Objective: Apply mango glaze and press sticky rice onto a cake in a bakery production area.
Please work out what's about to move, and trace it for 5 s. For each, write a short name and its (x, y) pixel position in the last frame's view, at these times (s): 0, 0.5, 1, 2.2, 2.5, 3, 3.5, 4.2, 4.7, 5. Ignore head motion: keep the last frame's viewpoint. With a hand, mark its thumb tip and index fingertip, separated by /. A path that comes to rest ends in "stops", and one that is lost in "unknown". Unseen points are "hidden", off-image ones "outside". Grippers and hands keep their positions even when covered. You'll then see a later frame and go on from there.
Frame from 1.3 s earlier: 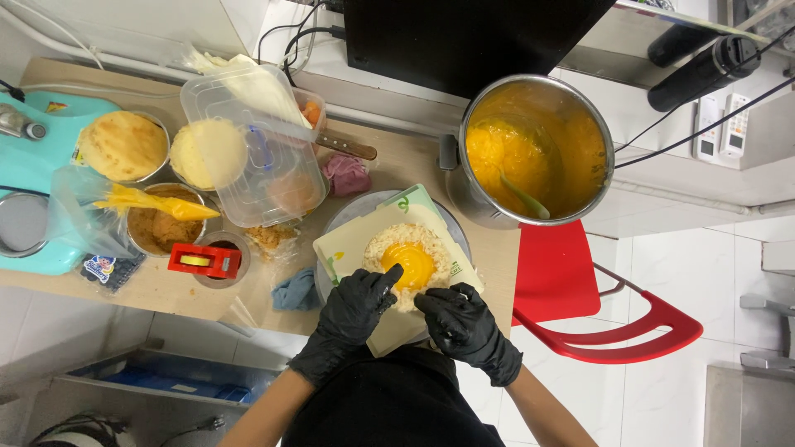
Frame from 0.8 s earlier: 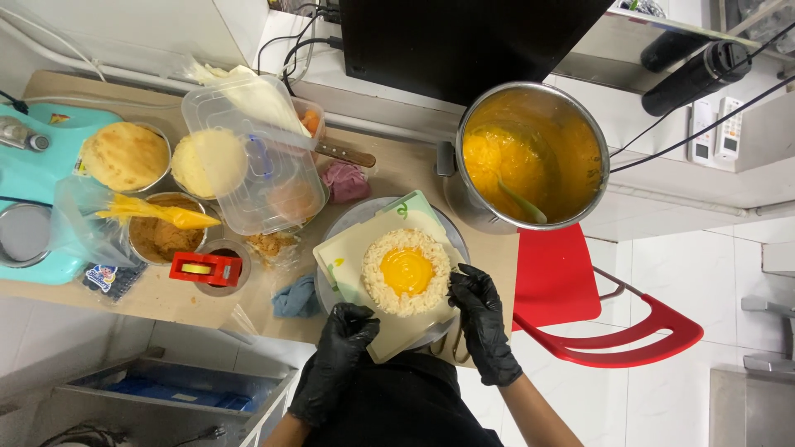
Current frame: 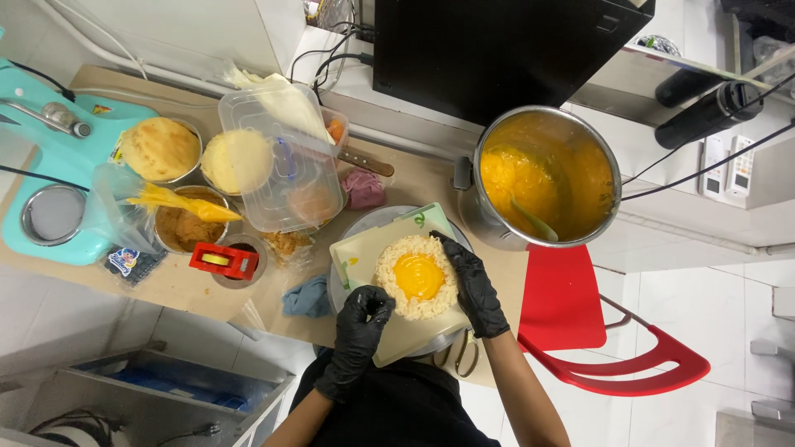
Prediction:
left hand: (390, 306)/(383, 300) (410, 250)/(406, 231) (422, 242)/(410, 238) (410, 240)/(414, 236) (386, 244)/(400, 229) (395, 283)/(373, 243) (388, 288)/(379, 252) (393, 277)/(373, 243) (428, 311)/(389, 263) (433, 323)/(399, 269)
right hand: (448, 252)/(435, 238) (432, 252)/(425, 233) (436, 243)/(423, 236) (434, 241)/(424, 238) (437, 249)/(424, 239) (465, 258)/(448, 240) (445, 260)/(444, 239) (447, 261)/(446, 237) (446, 273)/(467, 242) (446, 286)/(465, 253)

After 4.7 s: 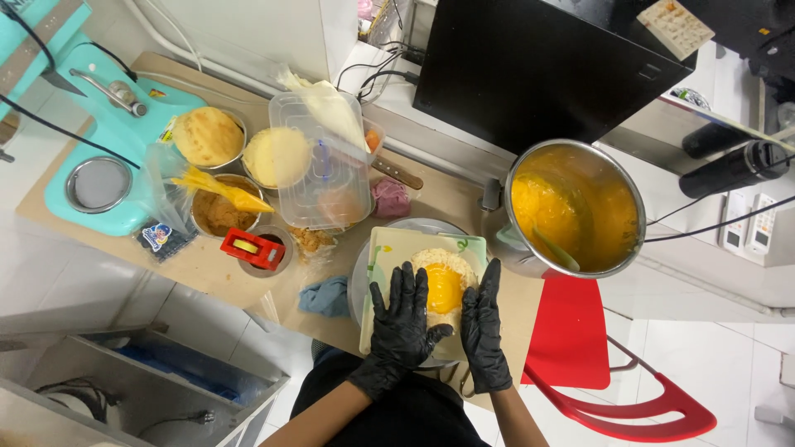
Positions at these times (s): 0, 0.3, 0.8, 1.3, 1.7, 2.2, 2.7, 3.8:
blue cloth: (324, 297) (324, 297) (324, 297) (324, 297) (322, 293) (335, 287) (346, 281) (346, 281)
clear plastic lid with blue handle: (319, 159) (319, 159) (319, 159) (319, 159) (319, 159) (319, 159) (319, 159) (200, 187)
left hand: (448, 324)/(416, 272) (451, 337)/(425, 278) (406, 336)/(369, 289) (271, 409)/(266, 395) (298, 343)/(308, 338) (341, 295)/(344, 287) (322, 240)/(322, 240) (151, 217)/(152, 219)
right hand: (469, 290)/(493, 263) (467, 303)/(491, 273) (446, 323)/(472, 272) (305, 380)/(294, 334) (337, 301)/(328, 289) (328, 315)/(332, 308) (369, 218)/(366, 204) (333, 131)/(347, 108)

